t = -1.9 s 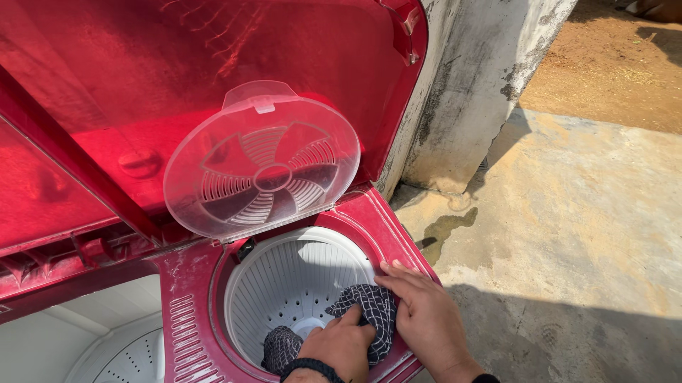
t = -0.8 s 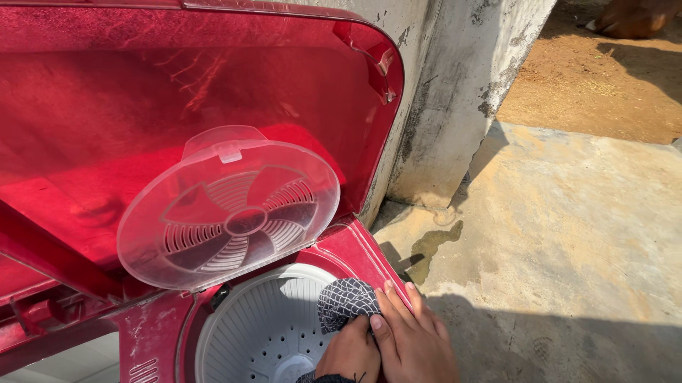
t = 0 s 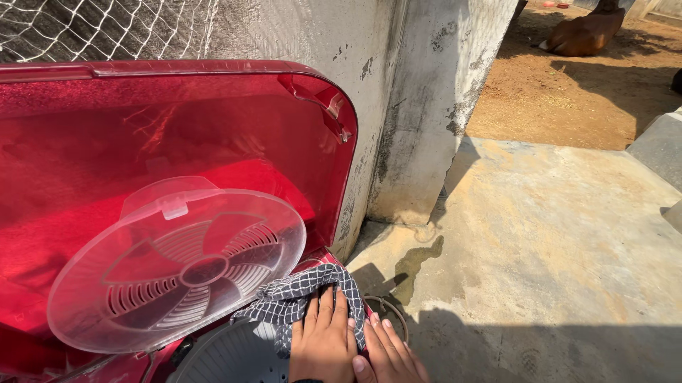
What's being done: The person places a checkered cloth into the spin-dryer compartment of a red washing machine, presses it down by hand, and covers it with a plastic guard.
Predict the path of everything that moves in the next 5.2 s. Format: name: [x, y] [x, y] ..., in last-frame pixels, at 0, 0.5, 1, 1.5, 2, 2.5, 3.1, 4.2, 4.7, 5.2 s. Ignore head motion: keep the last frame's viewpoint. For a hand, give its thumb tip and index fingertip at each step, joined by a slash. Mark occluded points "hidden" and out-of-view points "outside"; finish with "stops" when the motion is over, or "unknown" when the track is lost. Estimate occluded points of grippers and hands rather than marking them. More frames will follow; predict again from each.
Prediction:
dark checkered cloth: [298, 301] [304, 295] [331, 356] [295, 362] outside outside outside outside outside outside
left hand: [349, 317]/[334, 288] [348, 301]/[330, 273] [361, 363]/[366, 329] outside/[296, 370] outside/[126, 367] outside/[95, 364] outside/[87, 365] outside/[97, 362] outside/[104, 361] outside/[100, 362]
right hand: [361, 358]/[371, 327] [367, 357]/[381, 321] [364, 357]/[372, 326] [323, 374]/[315, 360] [203, 355]/[216, 340] outside/[177, 371] outside/[171, 375] outside outside/[168, 374] outside

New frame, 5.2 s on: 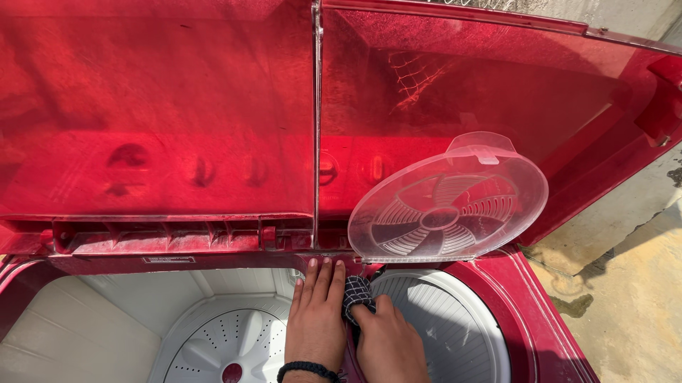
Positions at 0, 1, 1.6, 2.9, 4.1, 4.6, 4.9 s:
dark checkered cloth: [358, 298] [383, 302] [397, 332] [382, 321] [395, 346] [402, 314] [395, 296]
left hand: [335, 302]/[337, 258] [361, 317]/[360, 264] [357, 313]/[359, 262] [370, 317]/[387, 268] [355, 309]/[374, 262] stops
right hand: [366, 325]/[352, 310] [395, 307]/[386, 302] [412, 330]/[398, 318] [391, 312]/[380, 302] [392, 346]/[387, 340] [406, 312]/[395, 302] [377, 311]/[393, 283]

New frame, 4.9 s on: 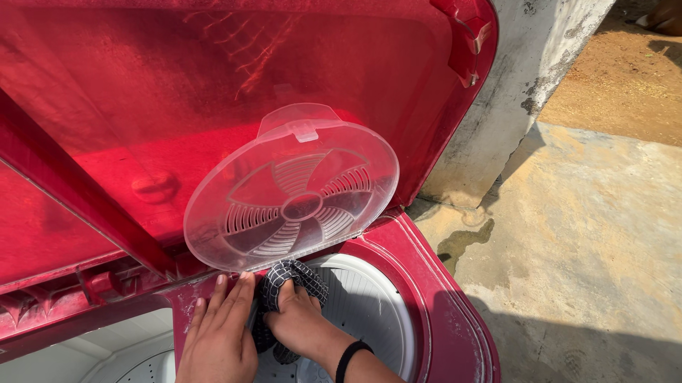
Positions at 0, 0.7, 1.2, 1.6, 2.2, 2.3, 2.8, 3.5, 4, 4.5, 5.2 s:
dark checkered cloth: [286, 293] [284, 301] [270, 322] [268, 362] [261, 372] outside outside [398, 351] [359, 280] [362, 286] [361, 291]
left hand: [237, 326]/[245, 269] [235, 325]/[246, 270] [204, 324]/[204, 277] [204, 339]/[207, 293] [210, 338]/[218, 294] [212, 340]/[220, 296] [330, 382]/[329, 367] [403, 375]/[397, 375] [381, 285]/[385, 291] [386, 301]/[394, 299] [391, 309]/[392, 318]
right hand: [265, 316]/[284, 279] [269, 325]/[265, 303] [260, 349]/[250, 328] outside outside outside outside [418, 325]/[380, 314] [410, 313]/[386, 285] [410, 309]/[385, 281] [412, 304]/[393, 282]

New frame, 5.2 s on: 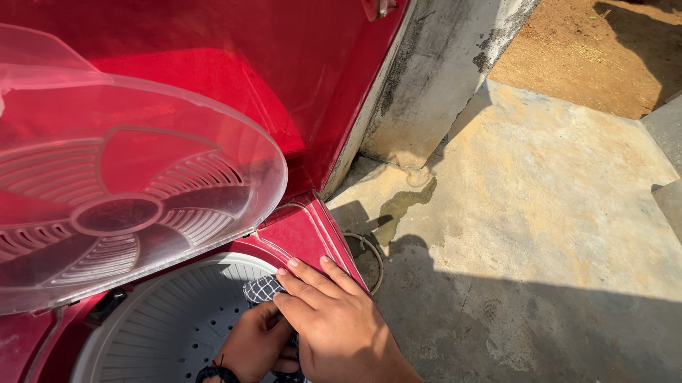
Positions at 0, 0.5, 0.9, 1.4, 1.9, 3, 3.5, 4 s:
dark checkered cloth: [264, 292] [241, 269] [288, 326] [272, 301] [294, 346] [264, 277] [287, 297] [272, 333]
left hand: [297, 313]/[301, 320] [278, 283]/[279, 284] [300, 354]/[302, 352] [289, 302]/[294, 307] [303, 343]/[306, 347] [257, 246]/[256, 273] [316, 315]/[311, 329] outside/[309, 342]
right hand: [303, 326]/[281, 297] [306, 319]/[279, 275] [307, 320]/[282, 285] [306, 321]/[282, 282] [306, 324]/[283, 293] [303, 312]/[295, 263] [309, 292]/[304, 252] [279, 335]/[272, 311]

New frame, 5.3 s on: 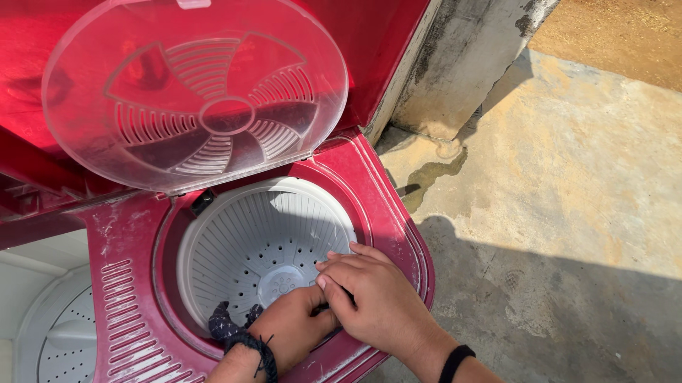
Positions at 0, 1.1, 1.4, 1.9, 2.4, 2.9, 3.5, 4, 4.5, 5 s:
dark checkered cloth: [232, 323] [190, 245] [203, 290] [185, 240] [182, 229] [179, 249] [181, 269] [222, 232] [210, 232] [231, 299]
left hand: [342, 317]/[339, 314] [168, 266]/[169, 231] [170, 265]/[166, 233] [146, 252]/[151, 226] [129, 252]/[146, 227] [151, 253]/[148, 228] [143, 240]/[143, 221] [149, 244]/[168, 206] [160, 252]/[179, 227] [205, 273]/[220, 246]
right hand: [321, 285]/[320, 284] [167, 300]/[177, 280] [189, 341]/[196, 311] [137, 310]/[144, 260] [134, 269]/[151, 245] [152, 312]/[160, 281] [179, 318]/[182, 278] [183, 264]/[201, 239] [175, 257]/[179, 239] [239, 299]/[230, 283]

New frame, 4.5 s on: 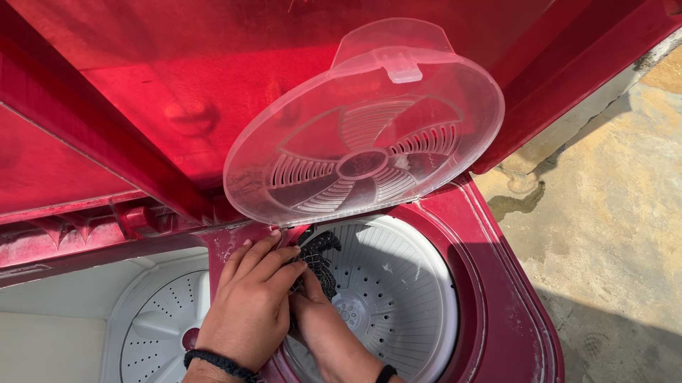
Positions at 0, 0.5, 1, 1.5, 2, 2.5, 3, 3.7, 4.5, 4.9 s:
dark checkered cloth: [314, 266] [330, 338] [403, 302] [432, 357] [440, 299] [395, 354] [414, 371] [426, 273] [426, 309] [422, 267]
left hand: [281, 289]/[299, 265] [310, 310]/[324, 282] [402, 294]/[394, 274] [427, 349]/[428, 341] [446, 301]/[446, 286] [436, 335]/[426, 308] [422, 361]/[427, 355] [433, 277]/[430, 264] [442, 288]/[440, 301] [420, 244]/[423, 259]
right hand: [286, 291]/[283, 268] [341, 341]/[325, 318] [447, 311]/[439, 293] [476, 330]/[496, 339] [474, 335]/[493, 346] [445, 324]/[477, 345] [446, 331]/[468, 341] [451, 308]/[460, 313] [465, 290]/[456, 264] [466, 283]/[457, 267]

